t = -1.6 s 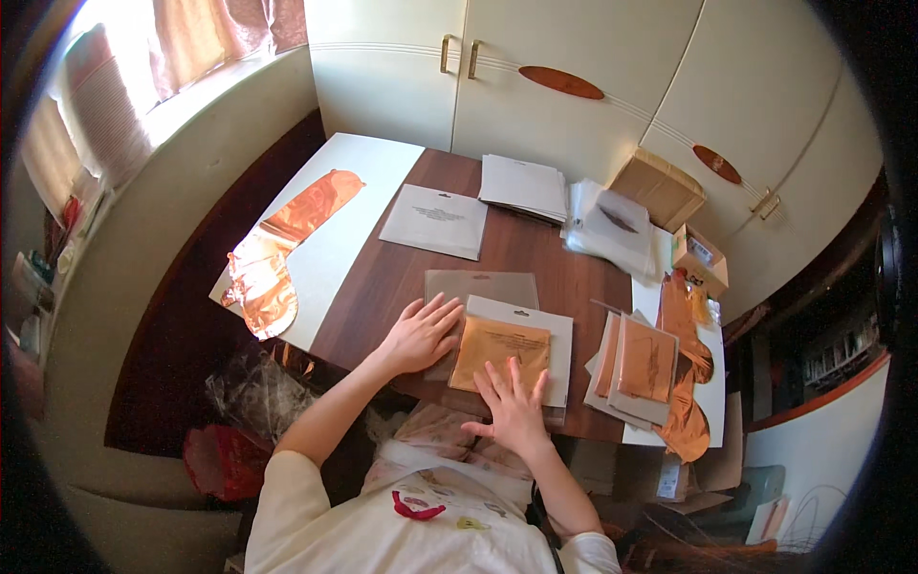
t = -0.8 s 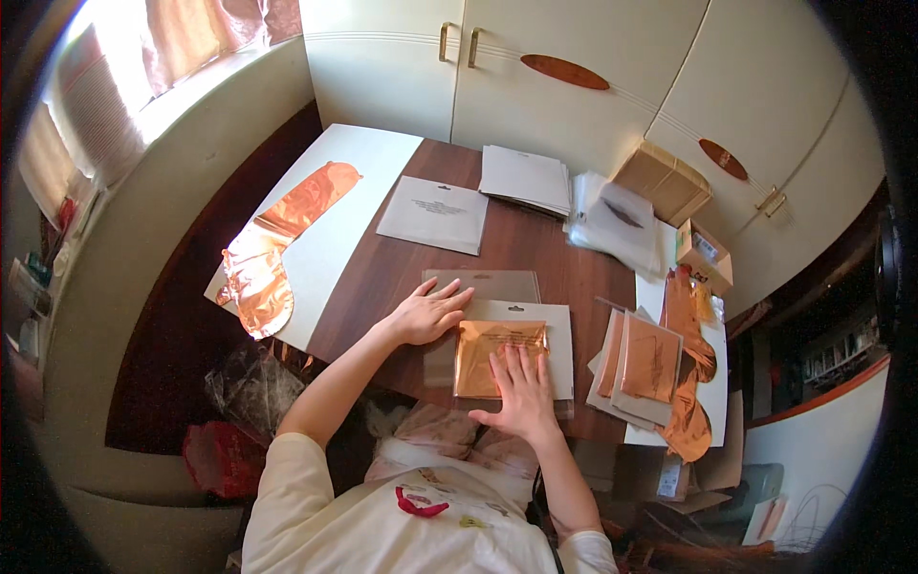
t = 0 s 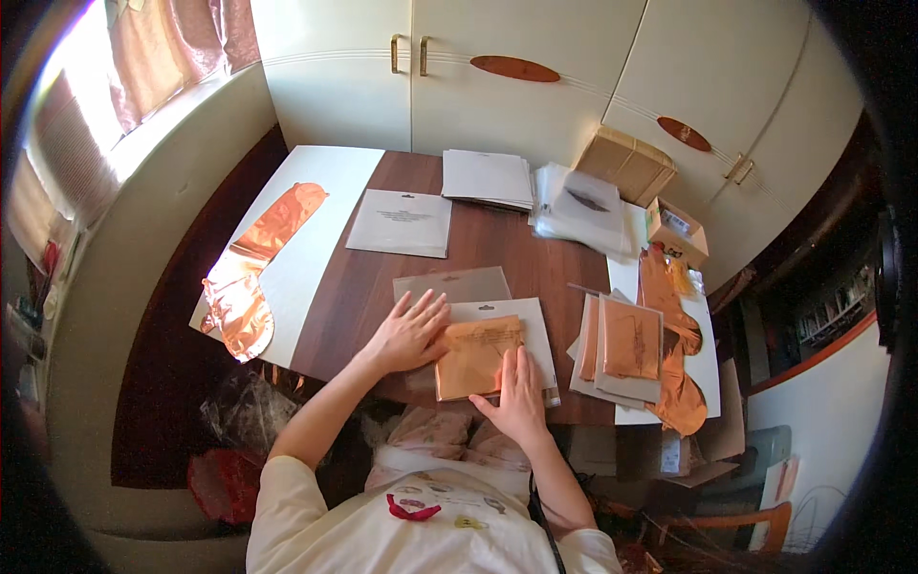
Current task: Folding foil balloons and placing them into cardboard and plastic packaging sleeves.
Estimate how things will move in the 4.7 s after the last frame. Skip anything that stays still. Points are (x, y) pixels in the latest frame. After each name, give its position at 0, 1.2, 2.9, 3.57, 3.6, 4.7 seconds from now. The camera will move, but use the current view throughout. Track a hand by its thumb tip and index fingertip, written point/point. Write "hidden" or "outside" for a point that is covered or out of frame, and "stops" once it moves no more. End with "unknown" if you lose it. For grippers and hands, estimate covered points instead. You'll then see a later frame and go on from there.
folded copper foil balloon: (479, 357) (477, 376) (476, 366) (467, 356) (467, 356) (464, 345)
clear sleeve with white card: (495, 349) (483, 325) (479, 321) (478, 317) stops
left hand: (449, 351)/(448, 306) (462, 365)/(466, 330) (484, 400)/(495, 378) (464, 395)/(480, 373) (463, 395)/(479, 372) (459, 384)/(481, 359)
right hand: (471, 395)/(512, 352) (499, 406)/(505, 382) (514, 405)/(517, 390) (503, 412)/(509, 390) (497, 416)/(505, 393) (460, 423)/(474, 384)

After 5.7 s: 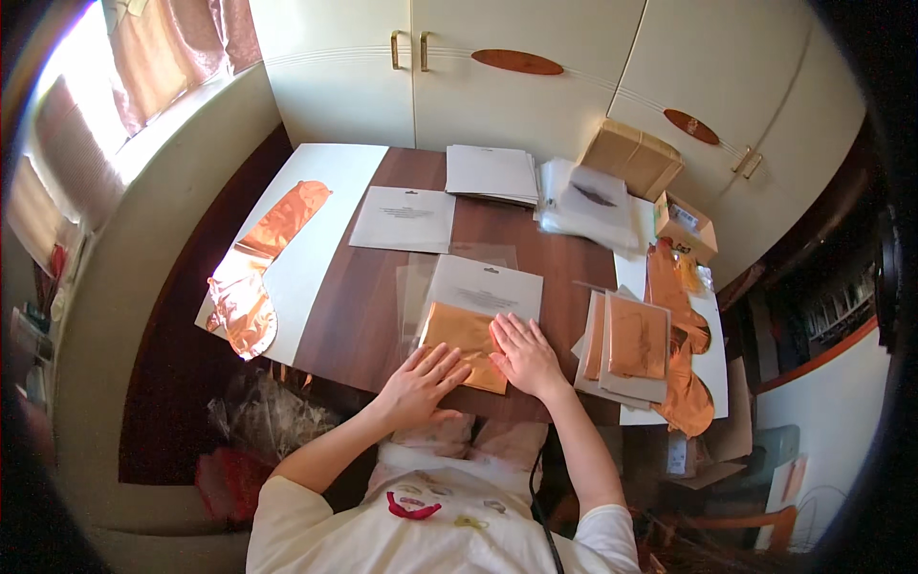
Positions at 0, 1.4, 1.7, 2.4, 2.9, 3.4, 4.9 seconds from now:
folded copper foil balloon: (463, 347) (471, 356) (472, 359) (490, 341) (491, 371) stops
clear sleeve with white card: (480, 309) (481, 316) (479, 322) (488, 300) (489, 285) stops
left hand: (460, 412)/(468, 363) (433, 394)/(429, 330) (432, 399)/(426, 339) (448, 376)/(433, 315) (437, 355)/(430, 323) (439, 367)/(444, 342) (502, 404)/(489, 341)
right hand: (491, 356)/(495, 322) (499, 397)/(505, 354) (500, 404)/(497, 384) (482, 372)/(481, 368) (490, 401)/(501, 370) (492, 369)/(505, 333) (482, 382)/(495, 333)

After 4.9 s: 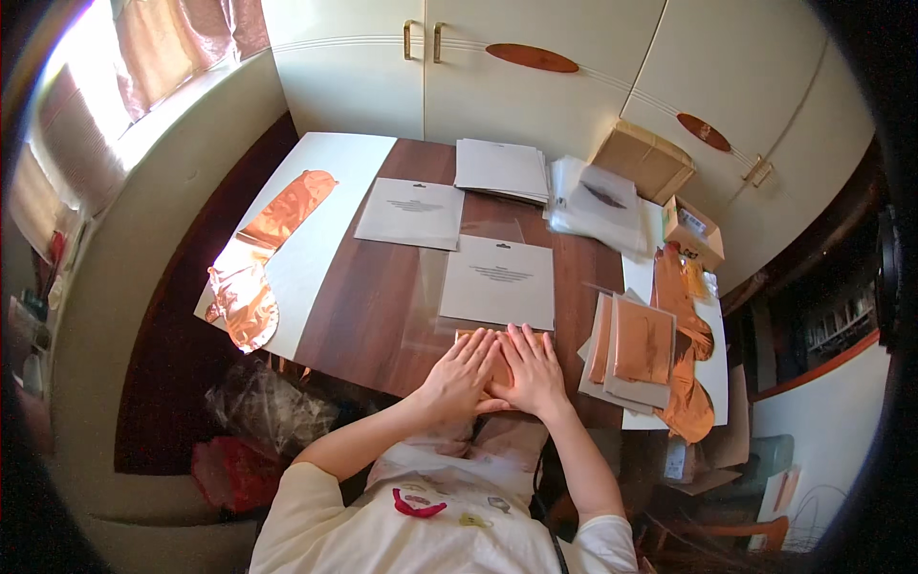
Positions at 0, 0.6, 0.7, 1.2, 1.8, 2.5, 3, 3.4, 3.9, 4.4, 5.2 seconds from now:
right hand: (486, 381)/(501, 332) (496, 392)/(524, 329) (506, 390)/(530, 328) (551, 351)/(552, 336) (541, 354)/(540, 335) (546, 373)/(538, 364) (536, 378)/(529, 368) (525, 359)/(536, 342) (522, 351)/(537, 343) (489, 380)/(509, 341) (493, 394)/(526, 336)

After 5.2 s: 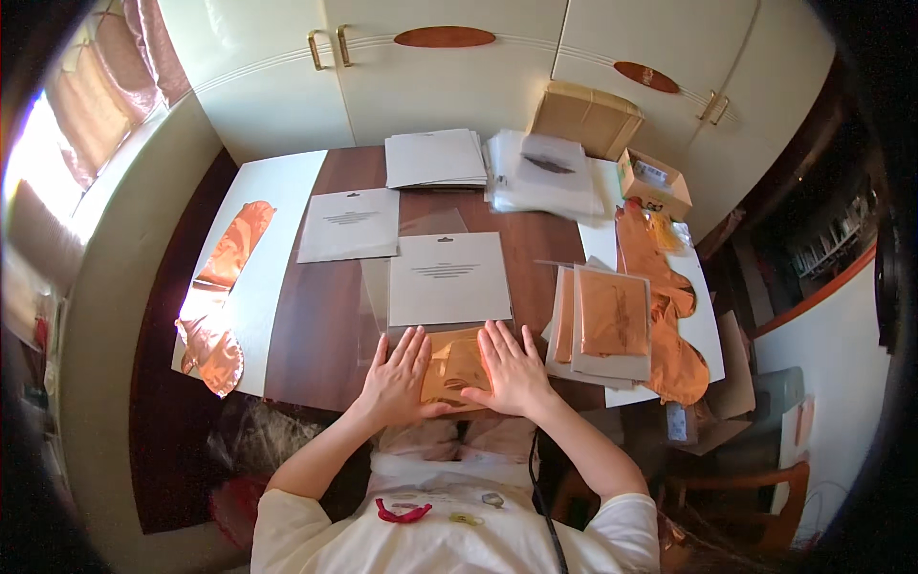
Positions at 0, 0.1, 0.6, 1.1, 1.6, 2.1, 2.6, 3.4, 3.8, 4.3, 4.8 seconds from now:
folded copper foil balloon: (453, 370) (450, 372) (424, 403) (399, 411) (401, 398) (417, 412) (403, 393) (428, 358) (423, 352) (432, 350) (436, 339)
clear sleeve with white card: (448, 278) (448, 278) (448, 278) (445, 301) (440, 309) (444, 311) (437, 322) (436, 336) (431, 335) (436, 335) (438, 328)
left hand: (449, 406)/(424, 336) (444, 404)/(417, 337) (445, 438)/(451, 430) (405, 429)/(405, 414) (407, 411)/(408, 397) (422, 427)/(424, 410) (414, 400)/(420, 388) (426, 389)/(447, 384) (422, 402)/(439, 389) (425, 365)/(429, 323) (439, 380)/(434, 322)
right hand: (465, 393)/(487, 328) (465, 392)/(487, 328) (445, 422)/(470, 360) (456, 352)/(455, 324) (461, 347)/(457, 343) (459, 350)/(459, 346) (450, 364)/(450, 361) (453, 377)/(451, 371) (450, 384)/(450, 373) (463, 385)/(453, 354) (557, 258)/(555, 255)

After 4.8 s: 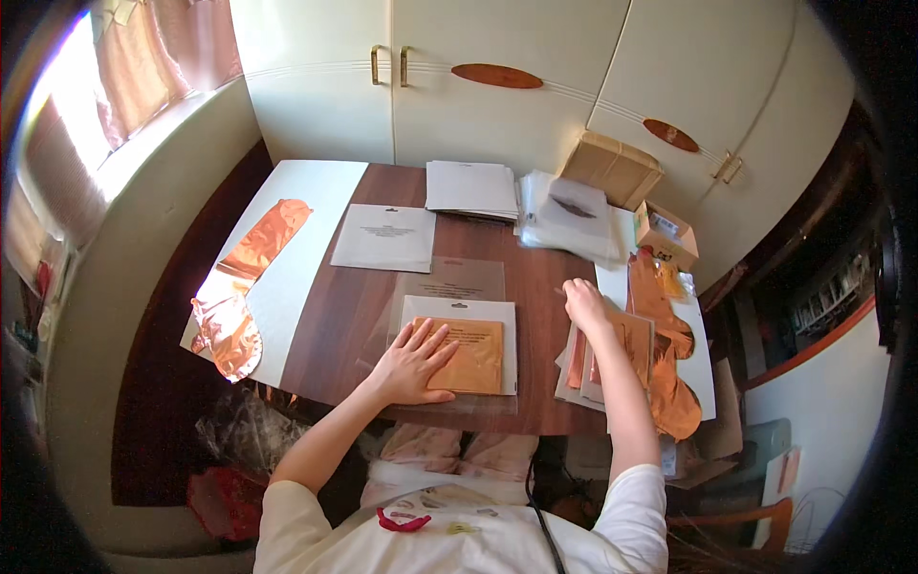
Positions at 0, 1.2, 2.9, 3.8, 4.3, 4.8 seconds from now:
thin peel-off strip: (575, 291) (489, 391) hidden hidden hidden hidden
left hand: (451, 394)/(453, 340) (475, 379)/(481, 360) (475, 385)/(481, 363) (413, 387)/(417, 372) (394, 406)/(408, 391) (404, 426)/(409, 395)
right hand: (568, 294)/(567, 291) (486, 427)/(486, 411) (497, 391)/(501, 375) (504, 386)/(502, 375) (416, 419)/(416, 407) (416, 413)/(419, 408)

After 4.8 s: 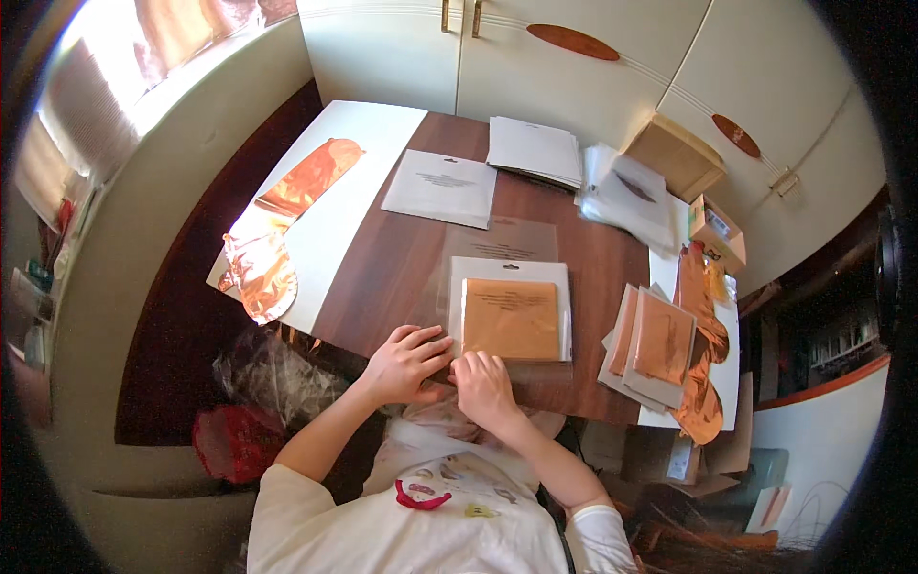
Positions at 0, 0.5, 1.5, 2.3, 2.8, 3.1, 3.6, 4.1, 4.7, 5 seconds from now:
folded copper foil balloon: (511, 319) (511, 319) (511, 319) (511, 319) (512, 339) (512, 338) (512, 336) (510, 332) (507, 355) (507, 357)
clear sleeve with white card: (511, 310) (509, 320) (508, 322) (508, 320) (506, 330) (505, 329) (505, 326) (505, 322) (504, 340) (501, 341)
left hand: (438, 387)/(450, 355) (440, 387)/(442, 360) (438, 385)/(449, 356) (438, 385)/(448, 357) (436, 370)/(438, 364) (440, 358)/(438, 355) (439, 352)/(436, 342) (487, 391)/(479, 345) (463, 397)/(450, 363) (434, 380)/(423, 361)
right hand: (453, 375)/(458, 370) (606, 371)/(594, 376) (556, 379)/(560, 365) (555, 377)/(559, 365) (544, 403)/(560, 384) (550, 380)/(558, 377) (556, 373)/(562, 366) (525, 394)/(528, 374) (546, 390)/(557, 378) (540, 397)/(555, 384)

